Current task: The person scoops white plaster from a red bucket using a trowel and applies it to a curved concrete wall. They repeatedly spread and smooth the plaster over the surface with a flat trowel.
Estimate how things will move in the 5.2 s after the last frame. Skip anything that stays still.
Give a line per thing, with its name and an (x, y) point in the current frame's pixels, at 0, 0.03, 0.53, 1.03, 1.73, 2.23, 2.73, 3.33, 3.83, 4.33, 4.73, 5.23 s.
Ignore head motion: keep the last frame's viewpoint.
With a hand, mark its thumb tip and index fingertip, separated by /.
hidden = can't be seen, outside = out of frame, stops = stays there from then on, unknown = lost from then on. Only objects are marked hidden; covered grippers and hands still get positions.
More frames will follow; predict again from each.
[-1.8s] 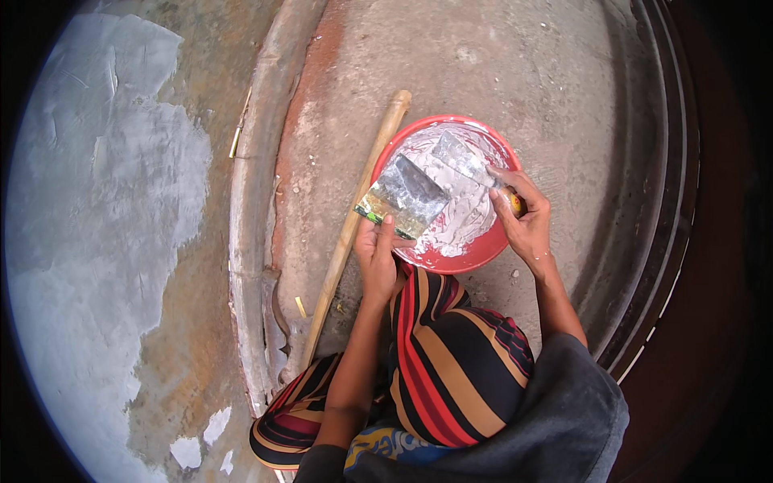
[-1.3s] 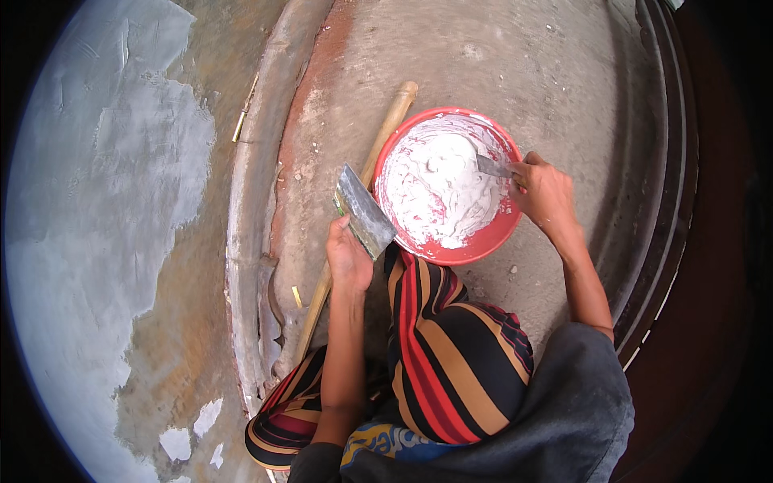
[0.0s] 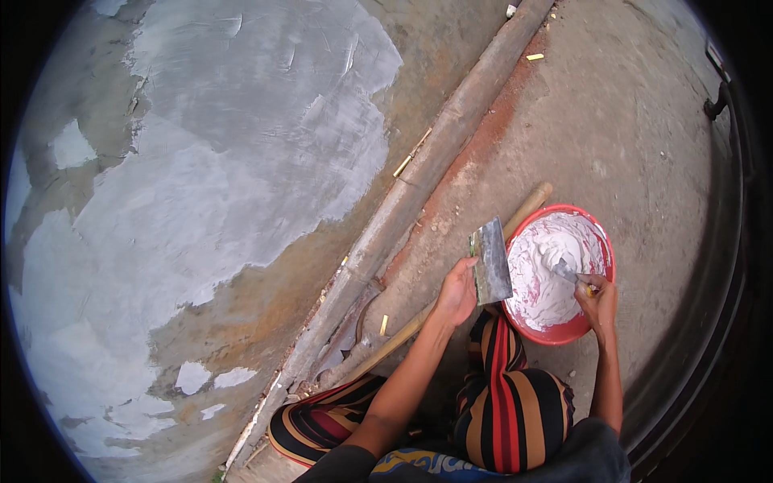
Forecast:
flat rectangular metal trowel with green edge: (490, 262) (491, 259) (488, 247) (483, 259) (470, 177) (405, 28) (369, 73) (340, 110) (346, 100) (371, 301) (386, 221) (339, 214)
putty knife with yellow handle: (575, 279) (574, 278) (594, 287) (588, 307) (598, 310) stops
left hand: (473, 255)/(492, 251) (474, 254)/(493, 250) (473, 243)/(489, 238) (466, 256)/(478, 250) (471, 280)/(500, 294) (306, 372)/(324, 369) (322, 370)/(336, 367) (330, 378)/(347, 378) (335, 374)/(355, 375) (327, 392)/(347, 403) (309, 365)/(333, 393) (310, 416)/(322, 425)
right hand: (579, 288)/(580, 278) (579, 289)/(580, 279) (601, 296)/(601, 294) (602, 311)/(605, 303) (492, 152)/(476, 148) (399, 33)/(390, 14) (379, 83)/(356, 56) (350, 120)/(328, 89) (347, 115)/(333, 86) (364, 297)/(358, 292) (387, 230)/(383, 224) (338, 221)/(339, 204)

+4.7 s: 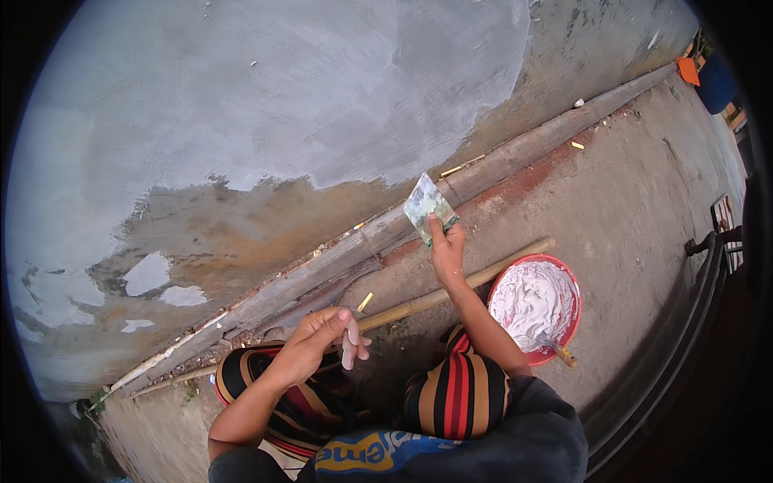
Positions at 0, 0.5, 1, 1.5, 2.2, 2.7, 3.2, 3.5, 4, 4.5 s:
flat rectangular metal trowel with green edge: (430, 209) (404, 181) (387, 236) (409, 116) (285, 51) (190, 216) (288, 234) (289, 214) (333, 195) (328, 197)
left hand: (342, 305)/(351, 344) (323, 364)/(330, 379) (303, 338)/(312, 327) (327, 298)/(318, 300) (349, 286)/(343, 283) (355, 289)/(349, 275) (388, 264)/(386, 252) (403, 260)/(401, 250) (402, 264)/(390, 239) (400, 264)/(391, 255)
right hand: (429, 217)/(424, 211) (402, 186)/(406, 174) (396, 228)/(391, 223) (407, 129)/(404, 90) (297, 71)/(264, 21) (233, 220)/(179, 202) (281, 222)/(279, 220) (287, 203)/(282, 196) (338, 186)/(333, 183) (334, 182)/(327, 176)

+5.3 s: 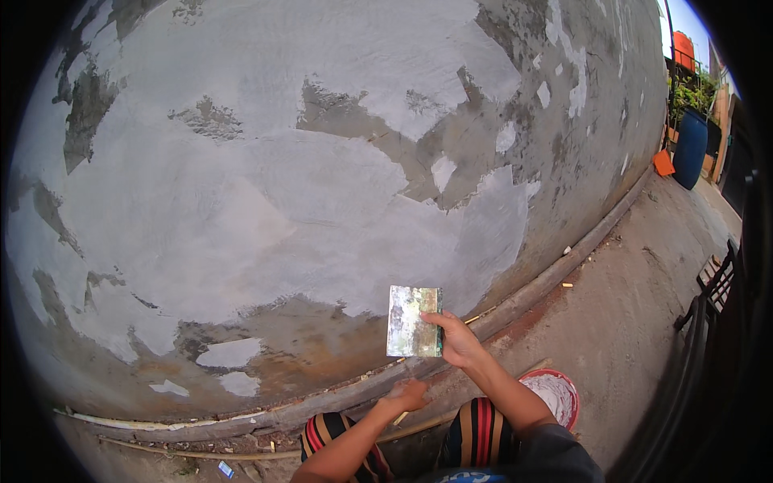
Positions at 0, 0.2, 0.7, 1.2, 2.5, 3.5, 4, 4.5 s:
flat rectangular metal trowel with green edge: (414, 321) (414, 319) (417, 317) (451, 271) (411, 238) (410, 199) (436, 202) (446, 298)
left hand: (432, 400)/(424, 389) (430, 402)/(422, 389) (426, 403)/(421, 390) (425, 405)/(420, 390) (425, 410)/(419, 395) (427, 410)/(421, 396) (429, 412)/(423, 397) (435, 390)/(422, 368)
right hand: (423, 314)/(414, 311) (424, 312)/(415, 308) (426, 310)/(416, 307) (449, 281)/(446, 267) (425, 251)/(414, 215) (411, 219)/(408, 181) (440, 220)/(432, 186) (448, 301)/(442, 291)

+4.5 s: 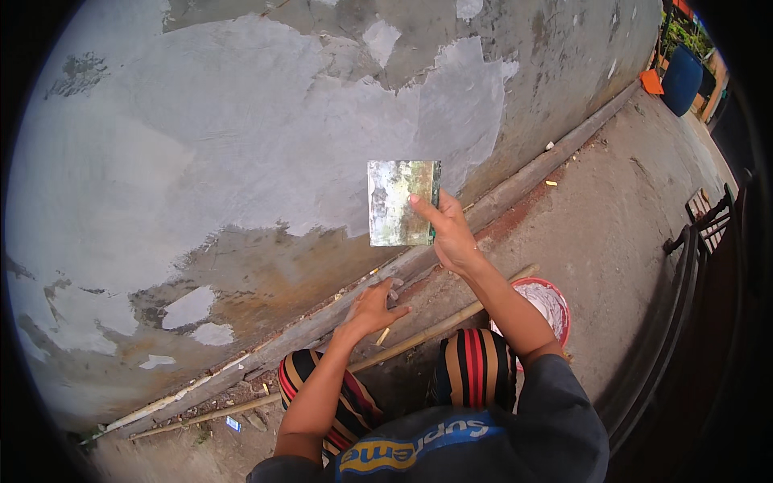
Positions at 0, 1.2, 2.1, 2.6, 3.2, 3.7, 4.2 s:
flat rectangular metal trowel with green edge: (403, 203) (476, 314) (491, 296) (489, 320) (489, 324) (503, 308) (510, 322)
putty knife with yellow handle: hidden (543, 356) (547, 336) (546, 364) (546, 364) (552, 360) (533, 347)
left hand: (409, 309)/(393, 283) (471, 310)/(472, 305) (490, 286)/(481, 274) (484, 308)/(477, 302) (486, 313)/(474, 302) (504, 310)/(491, 291) (510, 324)/(500, 300)
right hand: (406, 206)/(398, 194) (552, 357)/(556, 354) (553, 345)/(555, 335) (550, 376)/(553, 361) (555, 368)/(556, 359) (566, 350)/(555, 353) (542, 348)/(543, 340)

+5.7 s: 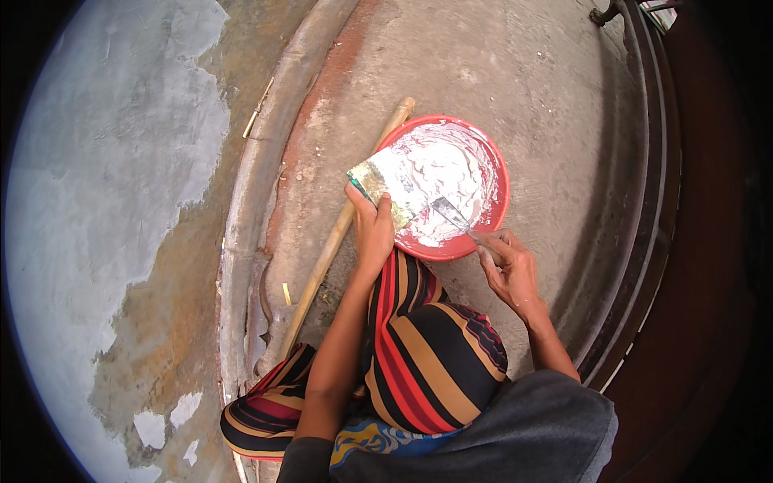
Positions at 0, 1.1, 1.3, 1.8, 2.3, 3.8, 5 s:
flat rectangular metal trowel with green edge: (386, 188) (391, 196) (389, 194) (393, 196) (407, 204) (405, 210) (386, 179)
putty knife with yellow handle: (469, 229) (466, 231) (459, 225) (456, 213) (452, 209) (462, 205) (470, 206)
left hand: (384, 193)/(357, 176) (392, 202)/(363, 188) (390, 201)/(361, 186) (394, 199)/(367, 185) (406, 208)/(378, 185) (395, 211)/(381, 189) (347, 195)/(395, 191)
right hand: (484, 253)/(475, 234) (480, 249)/(472, 234) (474, 244)/(466, 229) (473, 235)/(466, 221) (468, 229)/(461, 215) (481, 216)/(474, 205) (481, 224)/(479, 212)

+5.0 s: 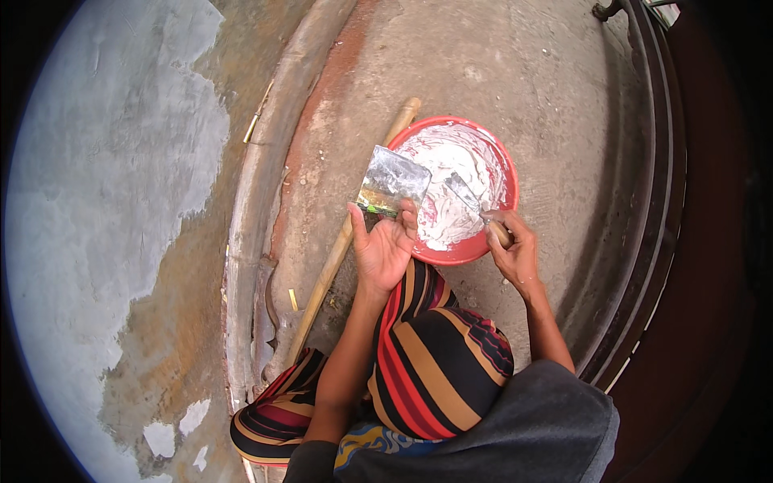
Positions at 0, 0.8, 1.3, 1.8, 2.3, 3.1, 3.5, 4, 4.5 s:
putty knife with yellow handle: (478, 209) (465, 209) (464, 206) (463, 195) (481, 206) (468, 202) (465, 204) (456, 204) (455, 197)
left hand: (353, 201)/(402, 196) (369, 204)/(400, 198) (373, 204)/(411, 201) (382, 202)/(427, 207) (372, 202)/(417, 204) (377, 202)/(418, 206) (371, 204)/(403, 194) (375, 207)/(411, 194) (380, 208)/(414, 196)
right hand: (490, 227)/(487, 215) (473, 228)/(470, 216) (473, 224)/(470, 213) (475, 212)/(471, 200) (489, 226)/(488, 213) (480, 215)/(474, 205) (473, 228)/(470, 210) (463, 230)/(458, 212) (462, 227)/(453, 205)

